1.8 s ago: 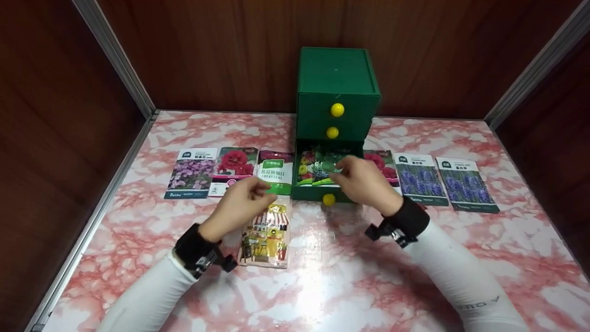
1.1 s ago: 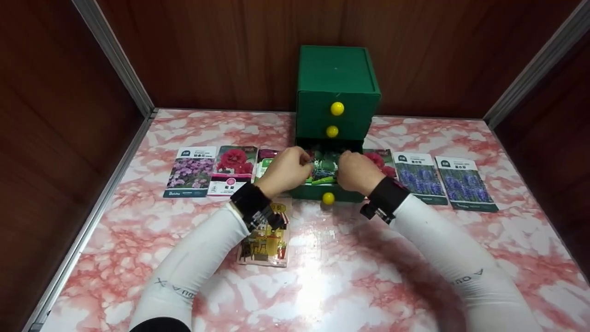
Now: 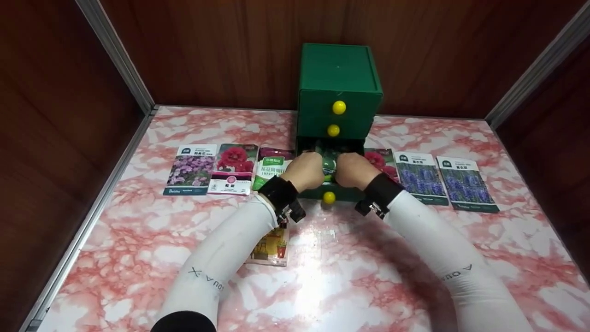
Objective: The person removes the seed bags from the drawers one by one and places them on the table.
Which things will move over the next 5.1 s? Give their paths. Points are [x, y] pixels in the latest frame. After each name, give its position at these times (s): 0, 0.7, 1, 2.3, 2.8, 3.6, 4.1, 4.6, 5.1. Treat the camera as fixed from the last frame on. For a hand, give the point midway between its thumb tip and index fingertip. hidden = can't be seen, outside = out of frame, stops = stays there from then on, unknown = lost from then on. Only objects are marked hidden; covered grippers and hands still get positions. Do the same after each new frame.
green leafy-print seed packet: [328, 165] [328, 164] [327, 165] [323, 188] [313, 217] [301, 242] [307, 237] [311, 235] [315, 235]
left hand: [321, 173] [313, 161] [309, 160] [308, 179] [297, 208] [287, 234] [295, 227] [299, 227] [302, 228]
right hand: [346, 172] [347, 164] [351, 162] [350, 176] [341, 202] [328, 229] [333, 226] [337, 221] [340, 221]

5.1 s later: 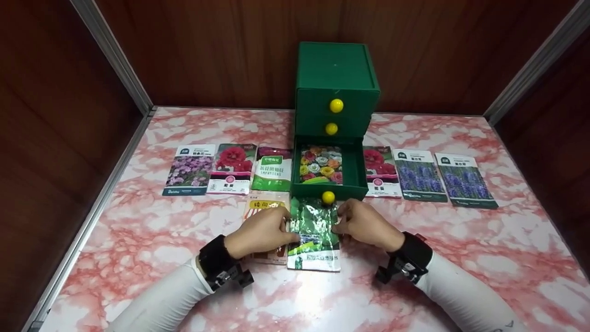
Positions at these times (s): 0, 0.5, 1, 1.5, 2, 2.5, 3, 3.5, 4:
multicolored flower seed packet: [321, 168] [321, 168] [321, 168] [321, 168] [328, 168] [329, 167] [331, 167] stops
left hand: [301, 226] [300, 225] [304, 191] [315, 164] [320, 163] [320, 169] [324, 171] [325, 170] [318, 157]
right hand: [339, 219] [346, 213] [354, 187] [351, 163] [347, 164] [344, 167] [342, 171] [344, 167] [349, 155]

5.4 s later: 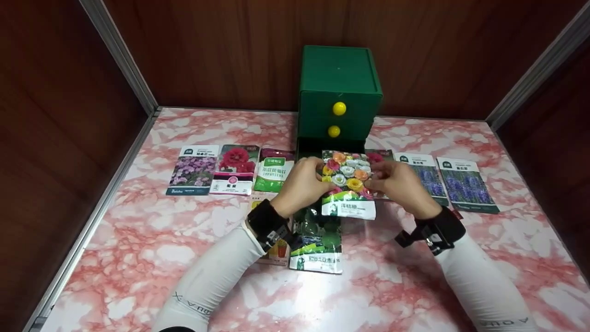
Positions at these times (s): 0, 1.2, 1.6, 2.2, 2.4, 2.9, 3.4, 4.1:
multicolored flower seed packet: [348, 184] [371, 233] [371, 240] [370, 240] [370, 241] [364, 246] stops
left hand: [334, 171] [353, 216] [352, 224] [356, 233] [355, 232] [349, 216] [307, 148] [310, 91]
right hand: [372, 171] [397, 216] [395, 225] [393, 226] [393, 226] [391, 223] [366, 213] [332, 200]

